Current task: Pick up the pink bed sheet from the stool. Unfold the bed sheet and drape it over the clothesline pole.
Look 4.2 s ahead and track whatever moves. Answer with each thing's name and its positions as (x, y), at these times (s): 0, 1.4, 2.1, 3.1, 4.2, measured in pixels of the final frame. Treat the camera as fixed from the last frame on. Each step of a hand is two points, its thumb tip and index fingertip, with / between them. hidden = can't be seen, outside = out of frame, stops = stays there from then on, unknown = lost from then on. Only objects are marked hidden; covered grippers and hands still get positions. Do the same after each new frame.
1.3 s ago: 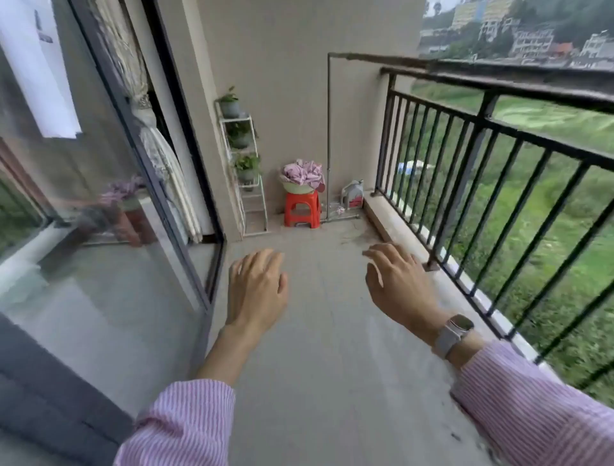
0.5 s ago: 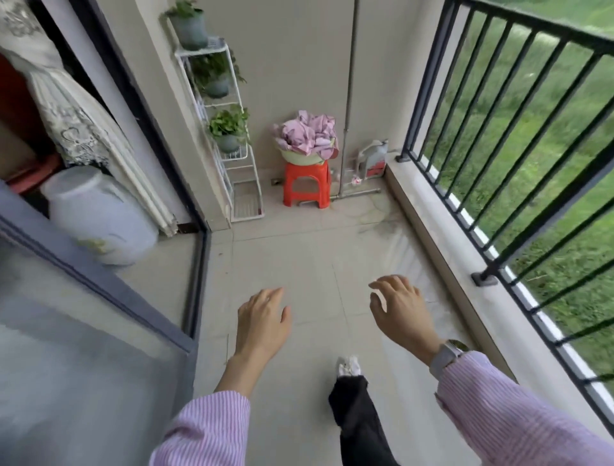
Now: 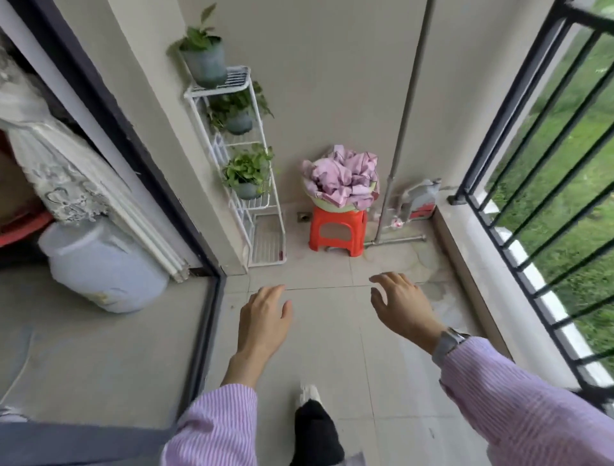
pink patterned bed sheet: (342, 179) (342, 179) (336, 170) outside outside
left hand: (285, 302)/(282, 288) (325, 175)/(326, 168) (326, 163)/(327, 161) outside outside
right hand: (374, 287)/(371, 275) (338, 191)/(340, 181) (344, 161)/(347, 159) outside outside

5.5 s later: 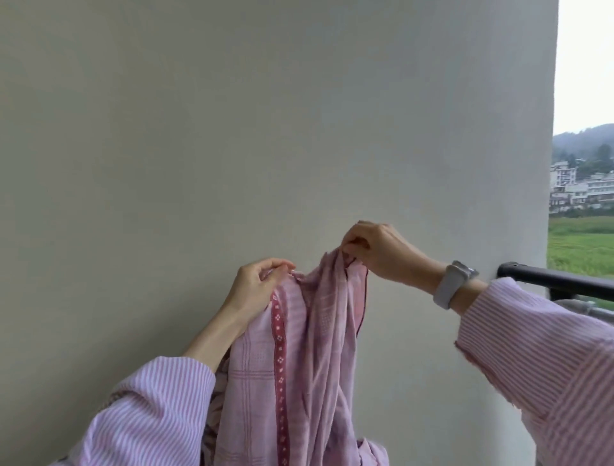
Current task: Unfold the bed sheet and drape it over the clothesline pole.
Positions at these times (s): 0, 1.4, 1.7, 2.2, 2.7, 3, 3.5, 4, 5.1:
pink patterned bed sheet: (297, 360) (299, 353) (348, 288) (451, 197) outside outside outside hidden hidden
left hand: (288, 263)/(297, 265) (274, 251)/(273, 248) (342, 190)/(334, 170) (523, 45)/(513, 33) outside unknown
right hand: (347, 243)/(342, 247) (326, 305)/(322, 305) (395, 171)/(388, 159) (596, 25)/(576, 23) outside unknown

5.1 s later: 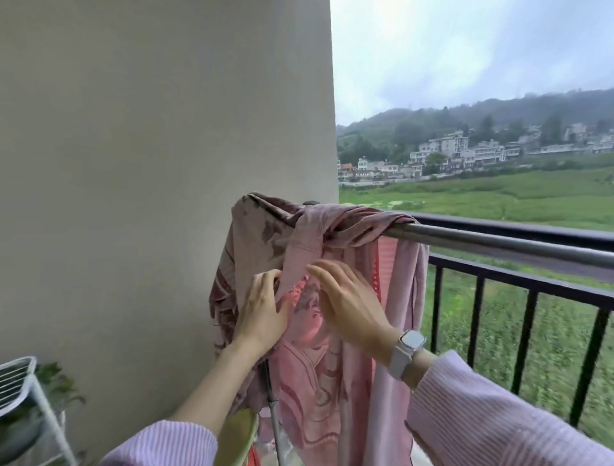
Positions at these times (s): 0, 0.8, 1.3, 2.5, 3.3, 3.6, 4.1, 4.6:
pink patterned bed sheet: (319, 322) (315, 301) (290, 304) (278, 309) (321, 302) (321, 302) (325, 286) (331, 283)
left hand: (298, 289)/(280, 268) (256, 224)/(255, 217) (232, 205)/(240, 205) (328, 367)/(345, 359) (391, 304)/(393, 283) (470, 283)/(449, 251) (442, 219)/(434, 217) (443, 181)/(447, 180)
right hand: (323, 289)/(310, 266) (305, 237)/(303, 235) (286, 257)/(280, 250) (378, 365)/(361, 367) (458, 418)/(455, 401) (553, 319)/(540, 297) (454, 222)/(436, 206) (439, 206)/(440, 206)

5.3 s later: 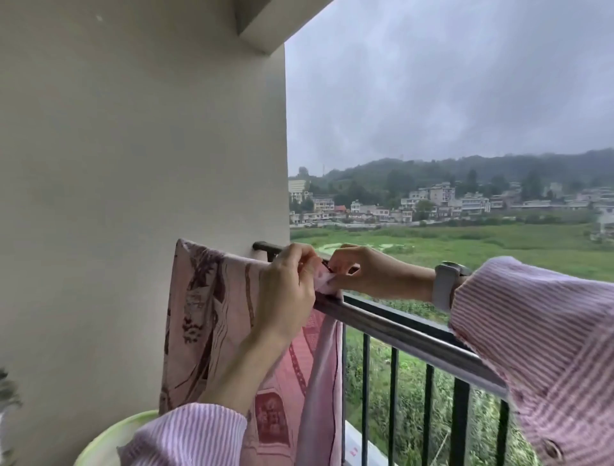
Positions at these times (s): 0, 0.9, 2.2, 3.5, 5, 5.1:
pink patterned bed sheet: (245, 341) (380, 465) hidden hidden hidden hidden
left hand: (319, 254)/(321, 256) outside unknown
right hand: (324, 281)/(328, 279) outside unknown

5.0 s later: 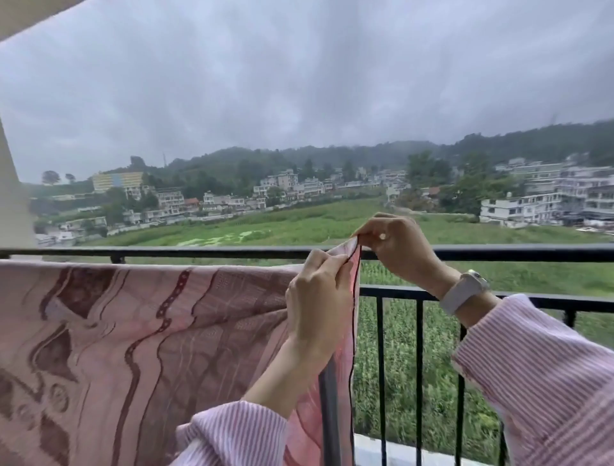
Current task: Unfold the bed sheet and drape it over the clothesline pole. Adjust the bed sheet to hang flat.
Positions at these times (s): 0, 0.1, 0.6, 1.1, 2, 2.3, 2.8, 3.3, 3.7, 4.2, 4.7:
pink patterned bed sheet: (173, 356) (174, 364) (111, 329) (111, 329) (111, 329) (111, 329) (111, 329) outside outside outside outside
left hand: (351, 261)/(347, 251) (343, 275)/(340, 266) (243, 367)/(237, 343) outside outside outside outside outside outside outside outside
right hand: (359, 236)/(352, 235) (355, 252)/(348, 247) (283, 344)/(265, 317) outside outside outside outside outside outside outside outside

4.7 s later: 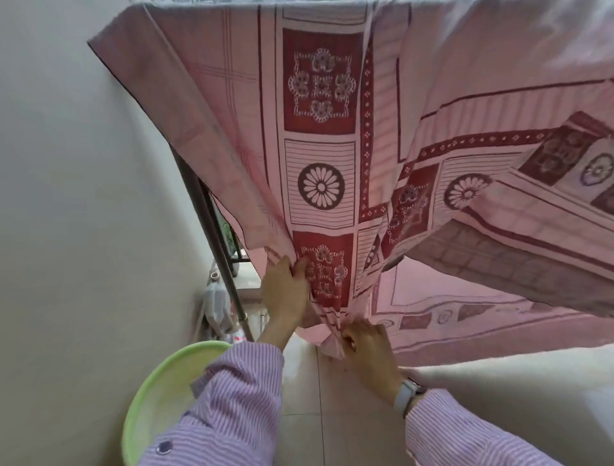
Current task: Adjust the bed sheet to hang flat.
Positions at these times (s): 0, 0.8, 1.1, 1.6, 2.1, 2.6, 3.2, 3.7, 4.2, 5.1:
pink patterned bed sheet: (393, 173) (360, 186) (366, 191) (409, 174) (590, 154) outside outside outside outside outside
left hand: (303, 253)/(296, 266) (274, 335)/(266, 346) (284, 366)/(273, 371) (370, 306)/(357, 283) outside/(612, 194) outside outside outside outside outside
right hand: (345, 347)/(346, 349) (327, 240)/(332, 248) (356, 306)/(365, 312) (447, 283)/(449, 288) outside outside outside outside outside outside

